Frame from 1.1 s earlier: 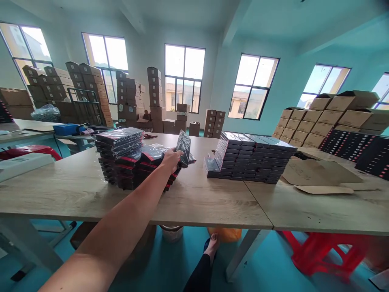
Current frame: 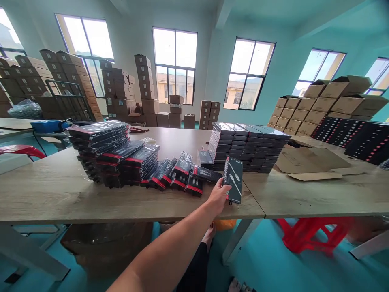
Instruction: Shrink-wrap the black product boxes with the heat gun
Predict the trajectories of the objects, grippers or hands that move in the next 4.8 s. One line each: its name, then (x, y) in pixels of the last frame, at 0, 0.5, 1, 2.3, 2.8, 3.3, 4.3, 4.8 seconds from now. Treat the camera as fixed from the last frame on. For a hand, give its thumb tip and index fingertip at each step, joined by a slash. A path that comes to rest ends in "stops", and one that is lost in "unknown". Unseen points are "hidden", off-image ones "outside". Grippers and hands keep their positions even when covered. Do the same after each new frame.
black cable box in clear film: (233, 180) (222, 246) (228, 291) outside outside outside outside outside
left hand: (233, 187)/(230, 181) (227, 256)/(226, 246) outside/(226, 289) outside (213, 284)/(214, 290) unknown

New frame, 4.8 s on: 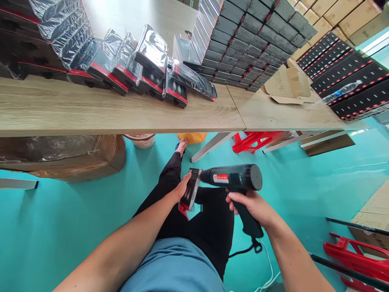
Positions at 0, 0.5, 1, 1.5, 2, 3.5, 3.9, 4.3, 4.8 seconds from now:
black heat gun: (236, 180) (225, 202) (245, 212) (245, 198) (230, 214) (234, 187) (241, 179) (224, 199) (242, 175)
black cable box in clear film: (191, 190) (189, 187) (188, 183) (190, 189) (186, 178) (188, 189) (190, 187) (190, 186) (189, 184)
right hand: (229, 195)/(228, 199) (224, 217)/(228, 223) (245, 223)/(234, 220) (241, 208)/(232, 206) (225, 227)/(219, 229) (228, 197)/(222, 197) (231, 193)/(225, 197) (221, 218)/(223, 221) (232, 189)/(229, 191)

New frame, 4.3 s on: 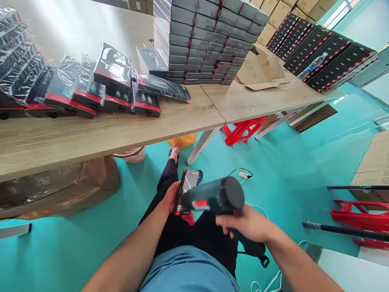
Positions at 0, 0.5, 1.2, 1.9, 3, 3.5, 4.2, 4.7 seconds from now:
black heat gun: (216, 198) (228, 170) (227, 201) (228, 198) (215, 195) (233, 193) (237, 198) (233, 207)
black cable box in clear film: (185, 191) (184, 190) (182, 184) (175, 180) (167, 176) (172, 177) (172, 180) (174, 180)
right hand: (215, 217)/(218, 220) (221, 186)/(219, 189) (223, 221)/(222, 226) (218, 213)/(215, 215) (211, 213)/(207, 217) (229, 204)/(222, 203) (236, 212)/(228, 210) (231, 222)/(224, 220)

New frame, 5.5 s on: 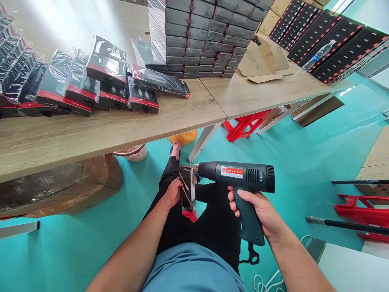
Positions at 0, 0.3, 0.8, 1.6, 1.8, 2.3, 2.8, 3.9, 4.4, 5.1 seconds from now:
black heat gun: (242, 177) (240, 170) (230, 182) (237, 197) (245, 196) (244, 188) (240, 182) (225, 162) (227, 186) (218, 201)
black cable box in clear film: (187, 187) (187, 187) (186, 184) (176, 180) (174, 184) (181, 189) (183, 190) (185, 187) (181, 184) (175, 178)
left hand: (186, 184)/(189, 179) (186, 184)/(189, 179) (183, 181)/(183, 179) (170, 173)/(175, 171) (165, 170)/(180, 171) (178, 176)/(192, 179) (181, 175)/(195, 181) (179, 175)/(191, 178) (175, 173)/(187, 173) (166, 170)/(180, 169)
right hand: (237, 191)/(230, 189) (234, 184)/(228, 184) (226, 202)/(225, 206) (233, 213)/(228, 212) (243, 208)/(235, 207) (241, 198)/(234, 197) (235, 190)/(230, 190) (217, 182)/(217, 187) (224, 210)/(228, 217) (215, 220)/(213, 223)

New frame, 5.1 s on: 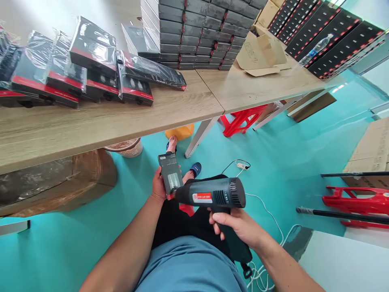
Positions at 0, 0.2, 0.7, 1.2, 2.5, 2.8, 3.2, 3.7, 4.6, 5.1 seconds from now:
black heat gun: (214, 195) (229, 186) (214, 190) (231, 177) (228, 196) (232, 175) (232, 163) (226, 172) (229, 196) (248, 178)
black cable box in clear film: (171, 174) (169, 173) (164, 171) (168, 171) (168, 174) (179, 180) (181, 182) (177, 179) (170, 174) (185, 166)
left hand: (161, 166)/(176, 164) (159, 165)/(172, 164) (152, 166)/(165, 163) (157, 167)/(161, 163) (164, 174)/(167, 169) (175, 175)/(177, 170) (178, 177)/(181, 169) unknown
right hand: (211, 213)/(209, 216) (219, 199)/(216, 204) (210, 206)/(207, 209) (221, 191)/(216, 190) (226, 212)/(221, 211) (228, 189)/(221, 188) (226, 177)/(220, 178) (222, 191)/(219, 193) (225, 214)/(220, 217) (246, 191)/(237, 190)

